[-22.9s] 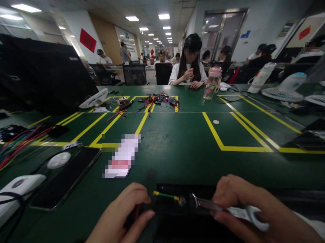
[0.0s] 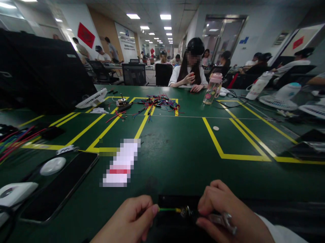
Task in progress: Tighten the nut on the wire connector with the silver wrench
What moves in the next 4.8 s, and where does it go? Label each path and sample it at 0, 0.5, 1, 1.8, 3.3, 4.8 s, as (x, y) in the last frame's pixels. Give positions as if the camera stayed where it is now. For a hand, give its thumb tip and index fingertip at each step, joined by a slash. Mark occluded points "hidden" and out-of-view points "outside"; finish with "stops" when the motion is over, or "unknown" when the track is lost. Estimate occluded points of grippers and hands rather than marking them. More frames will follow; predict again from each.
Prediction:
silver wrench: (211, 218) (206, 209) (209, 220) (212, 208) (210, 218) (208, 214)
right hand: (204, 219)/(206, 221) (203, 212)/(202, 213) (202, 222)/(208, 225) (206, 211)/(207, 212) (204, 218)/(206, 224) (202, 213)/(203, 218)

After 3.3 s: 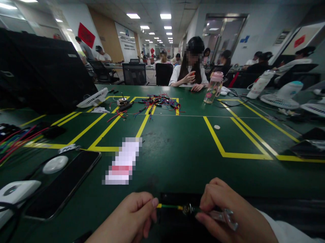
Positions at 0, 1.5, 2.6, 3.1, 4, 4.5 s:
silver wrench: (212, 215) (211, 211) (207, 207) (217, 201) (206, 208) (214, 212)
right hand: (206, 215)/(209, 220) (204, 210)/(205, 215) (194, 212)/(199, 212) (208, 203)/(210, 203) (203, 216)/(200, 216) (208, 212)/(209, 215)

